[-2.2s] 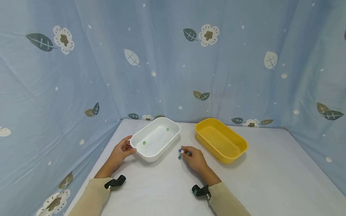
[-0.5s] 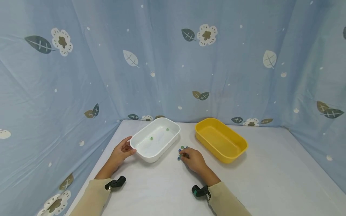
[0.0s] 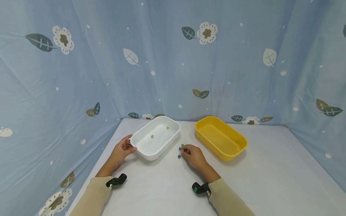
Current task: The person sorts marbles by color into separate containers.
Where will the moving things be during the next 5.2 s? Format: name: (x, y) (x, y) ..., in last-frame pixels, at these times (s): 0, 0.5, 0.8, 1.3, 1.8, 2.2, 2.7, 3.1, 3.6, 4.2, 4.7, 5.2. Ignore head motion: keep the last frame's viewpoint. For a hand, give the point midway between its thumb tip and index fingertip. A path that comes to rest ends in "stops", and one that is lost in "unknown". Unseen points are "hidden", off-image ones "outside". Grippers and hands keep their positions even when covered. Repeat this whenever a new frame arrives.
green marble: (182, 146) (179, 147) (175, 148) (167, 145) (159, 148) (157, 149) (155, 151) (144, 145) stops
right hand: (180, 152) (177, 149) (173, 148) (164, 146) (156, 150) (154, 151) (154, 152) (158, 152) (178, 149) (182, 145) stops

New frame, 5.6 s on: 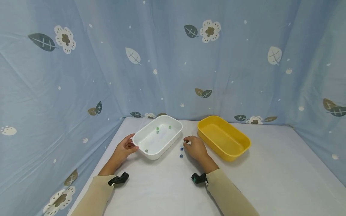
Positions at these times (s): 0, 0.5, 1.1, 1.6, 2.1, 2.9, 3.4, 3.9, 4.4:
green marble: (184, 142) (178, 142) (166, 144) (162, 146) (162, 126) stops
left hand: (134, 142) (134, 141) (134, 141) (134, 141) (134, 141) (133, 141) (132, 139) (146, 147) (168, 154)
right hand: (183, 143) (176, 144) (164, 146) (159, 148) (158, 148) (173, 146) (193, 147) (221, 149) (249, 148)

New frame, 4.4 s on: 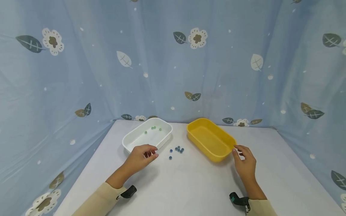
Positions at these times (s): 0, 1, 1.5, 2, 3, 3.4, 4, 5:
blue marble: (170, 157) (170, 157) (172, 156) hidden hidden hidden hidden (193, 132)
left hand: (156, 155) (173, 161) (173, 161) (180, 155) (188, 135) (189, 131) (188, 128) (188, 128)

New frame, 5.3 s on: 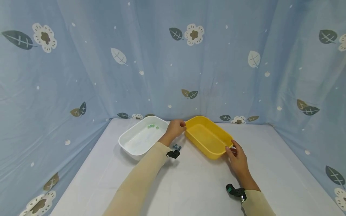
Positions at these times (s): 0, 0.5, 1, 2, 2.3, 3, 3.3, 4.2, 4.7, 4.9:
blue marble: (174, 146) (174, 146) (174, 146) (174, 146) (174, 146) (175, 145) (177, 142) (185, 131) (189, 129) (189, 129)
left hand: (185, 127) (183, 133) (178, 142) (173, 149) (173, 149) (174, 147) (177, 144) (186, 131) (188, 130) (188, 130)

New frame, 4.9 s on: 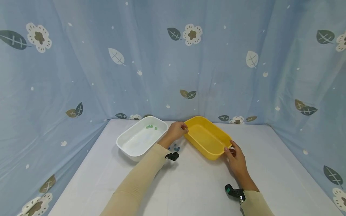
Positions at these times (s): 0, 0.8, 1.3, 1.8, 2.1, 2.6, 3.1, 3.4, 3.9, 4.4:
blue marble: (187, 130) (202, 147) (202, 147) (202, 147) (202, 147) (202, 147) hidden hidden hidden hidden
blue marble: (175, 149) (175, 149) (175, 149) hidden hidden hidden (175, 148) (175, 148) (179, 143) (184, 138)
left hand: (187, 130) (184, 134) (180, 140) (177, 146) (176, 149) (175, 150) (174, 151) (175, 152) (179, 146) (184, 140)

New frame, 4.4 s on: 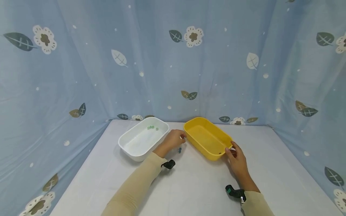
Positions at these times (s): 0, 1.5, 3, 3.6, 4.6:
blue marble: (185, 138) (205, 133) hidden hidden hidden
left hand: (185, 140) (187, 128) (180, 142) (178, 145) (176, 147)

